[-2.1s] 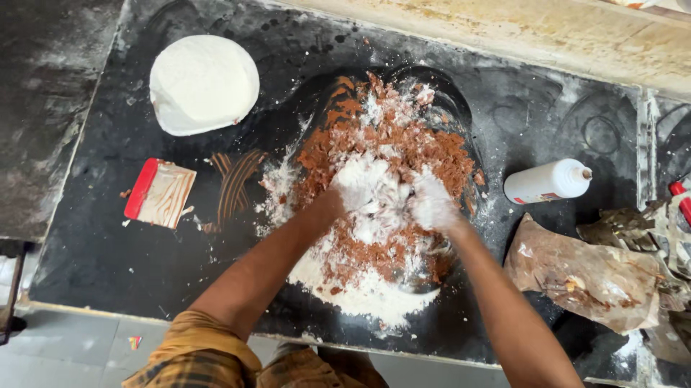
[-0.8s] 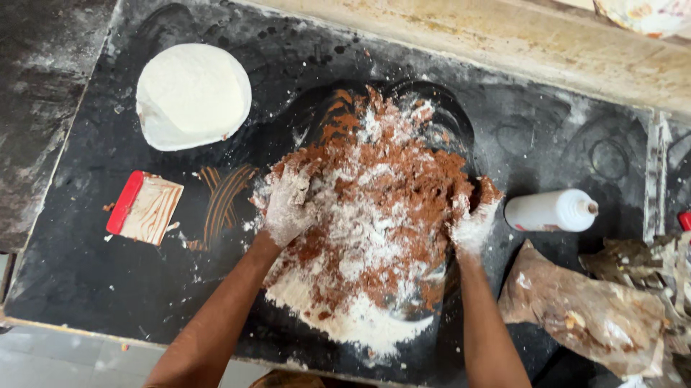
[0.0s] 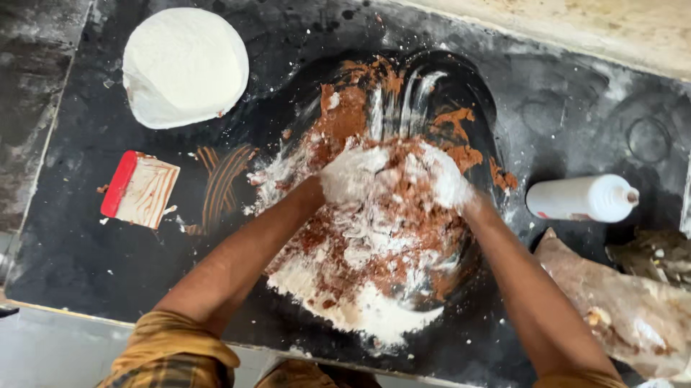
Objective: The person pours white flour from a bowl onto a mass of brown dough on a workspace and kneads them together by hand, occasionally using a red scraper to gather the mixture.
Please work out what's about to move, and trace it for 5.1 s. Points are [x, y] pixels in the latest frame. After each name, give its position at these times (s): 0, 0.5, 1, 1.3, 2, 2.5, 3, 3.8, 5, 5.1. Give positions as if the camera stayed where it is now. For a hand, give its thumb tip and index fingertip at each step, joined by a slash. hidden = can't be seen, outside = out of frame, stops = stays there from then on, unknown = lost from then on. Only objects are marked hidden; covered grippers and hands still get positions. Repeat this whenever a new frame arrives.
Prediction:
brown dough: [383, 205] [388, 223] [388, 222] [396, 207] [397, 206] [390, 208] [404, 168] [406, 195] [385, 191] [389, 191]
left hand: [390, 197]/[391, 152] [363, 290]/[377, 250] [370, 288]/[384, 263] [389, 204]/[398, 190] [352, 262]/[381, 232] [362, 287]/[382, 245] [392, 152]/[401, 138] [390, 172]/[392, 162] [366, 120]/[339, 79] [374, 107]/[360, 70]
right hand: [420, 153]/[409, 146] [389, 308]/[415, 235] [373, 304]/[398, 255] [410, 236]/[421, 207] [418, 277]/[412, 243] [385, 282]/[407, 236] [418, 169]/[450, 147] [426, 207]/[431, 199] [464, 157]/[499, 139] [450, 137]/[478, 113]

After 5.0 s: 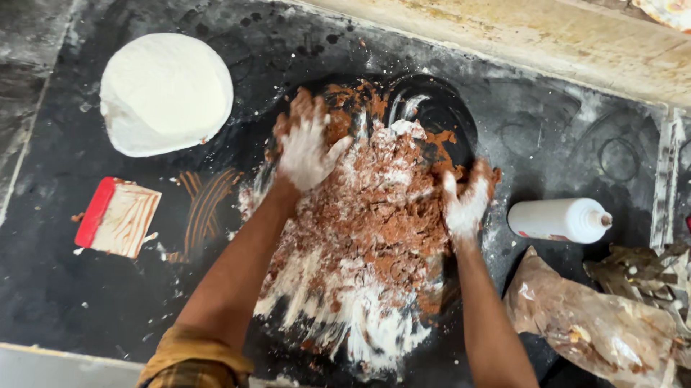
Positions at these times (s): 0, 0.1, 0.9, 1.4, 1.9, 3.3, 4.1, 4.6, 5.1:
brown dough: [369, 210] [373, 210] [371, 233] [377, 239] [388, 209] [393, 210] [388, 216] [385, 223] [387, 215]
left hand: [351, 141]/[322, 98] [358, 127]/[344, 90] [359, 317]/[374, 245] [368, 248]/[384, 200] [361, 190]/[376, 171] [372, 179]/[386, 160] [347, 246]/[358, 238] [323, 226]/[310, 189] [404, 143]/[393, 110]
right hand: [447, 176]/[480, 158] [433, 156]/[460, 133] [363, 322]/[380, 246] [396, 241]/[409, 203] [408, 196]/[412, 175] [404, 200]/[424, 170] [420, 238]/[427, 210] [475, 256]/[498, 248] [419, 155]/[436, 127]

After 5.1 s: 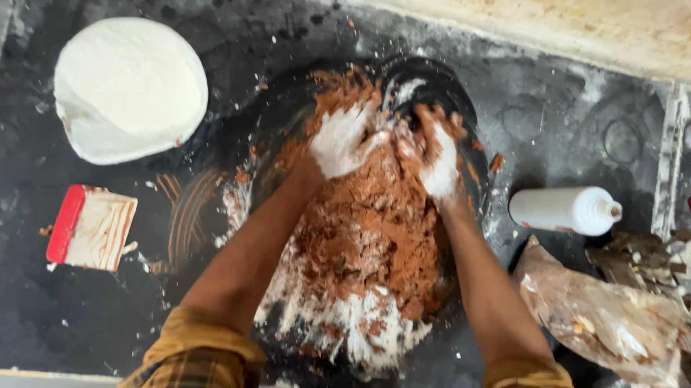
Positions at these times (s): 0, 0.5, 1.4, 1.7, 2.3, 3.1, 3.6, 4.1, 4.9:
brown dough: [373, 216] [366, 248] [365, 216] [370, 215] [367, 242] [383, 210] [379, 233] [368, 202] [374, 219]
left hand: [388, 139]/[374, 101] [363, 273]/[369, 213] [345, 146]/[369, 118] [354, 200]/[371, 154] [349, 330]/[369, 254] [354, 189]/[380, 150] [385, 226]/[373, 201] [400, 222]/[397, 198] [345, 201]/[341, 172]
right hand: [404, 149]/[422, 118] [376, 279]/[385, 217] [395, 180]/[409, 143] [419, 167]/[405, 158] [366, 301]/[383, 250] [404, 195]/[415, 163] [456, 199]/[446, 201] [443, 201]/[417, 182] [430, 233]/[438, 217]

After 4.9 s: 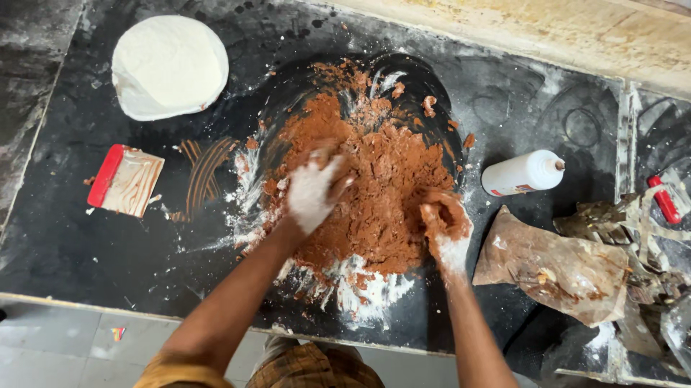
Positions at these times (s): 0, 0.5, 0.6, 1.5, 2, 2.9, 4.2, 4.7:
brown dough: [373, 194] [370, 207] [369, 212] [381, 210] [378, 218] [376, 195] stops
left hand: [348, 178]/[345, 152] [376, 171]/[375, 136] [371, 202]/[377, 162] [369, 171]/[372, 134] [343, 190]/[363, 166] [386, 215]/[354, 191] [343, 208]/[346, 184] [385, 112]/[360, 80]
right hand: [421, 205]/[429, 193] [382, 180]/[400, 140] [373, 217]/[387, 160] [414, 169]/[424, 143] [412, 205]/[405, 172] [350, 279]/[370, 244] [438, 225]/[442, 212] [435, 136]/[452, 118]

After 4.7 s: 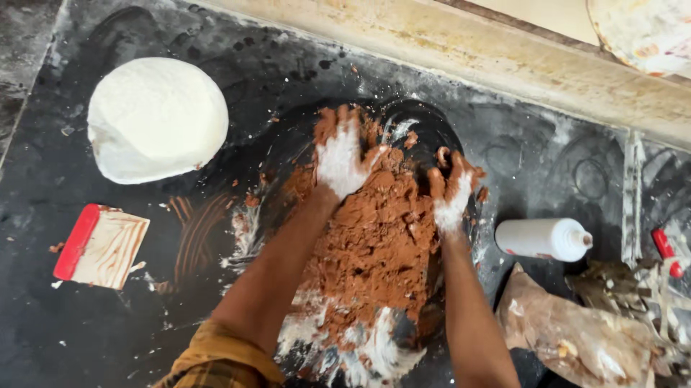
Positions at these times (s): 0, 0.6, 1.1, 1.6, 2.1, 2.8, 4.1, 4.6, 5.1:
brown dough: [376, 232] [362, 238] [358, 269] [363, 238] [363, 236] [363, 261] [368, 244] [373, 232] [368, 242]
left hand: [384, 147]/[354, 110] [381, 201]/[386, 177] [337, 360]/[375, 265] [363, 233]/[362, 187] [358, 221]/[359, 174] [352, 349]/[360, 265] [341, 289]/[343, 269] [347, 233]/[341, 218] [351, 284]/[362, 242]
right hand: [433, 170]/[452, 153] [382, 205]/[383, 187] [348, 336]/[363, 276] [370, 229]/[383, 199] [387, 224]/[406, 175] [346, 331]/[375, 262] [401, 299]/[394, 275] [428, 249]/[446, 230] [394, 281]/[401, 245]

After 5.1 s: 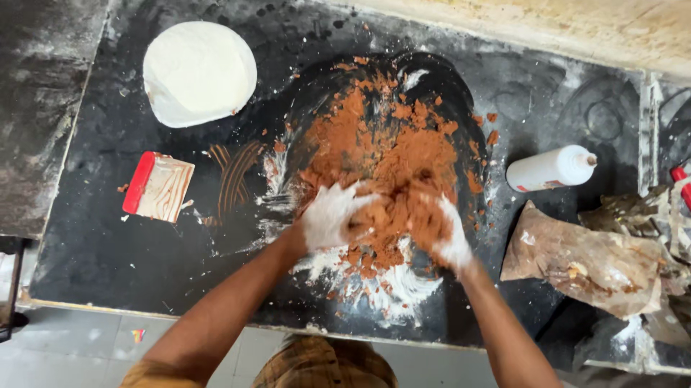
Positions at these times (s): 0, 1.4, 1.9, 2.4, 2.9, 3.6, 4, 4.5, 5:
red-handled scraper: [159, 188] [159, 188] [159, 188] [159, 188] [159, 188] [159, 188] [159, 188] [159, 188] [190, 173]
left hand: [372, 231]/[381, 194] [375, 261]/[386, 209] [385, 255]/[380, 225] [366, 237]/[400, 206] [326, 169]/[357, 164] [377, 196]/[401, 193] [374, 244]/[375, 231] [262, 219]/[258, 211] [177, 170]/[154, 163]
right hand: [411, 230]/[418, 197] [406, 251]/[415, 219] [447, 217]/[451, 213] [374, 257]/[383, 239] [388, 226]/[393, 219] [413, 211]/[415, 200] [428, 215]/[428, 208] [420, 240]/[430, 222] [417, 256]/[427, 239]

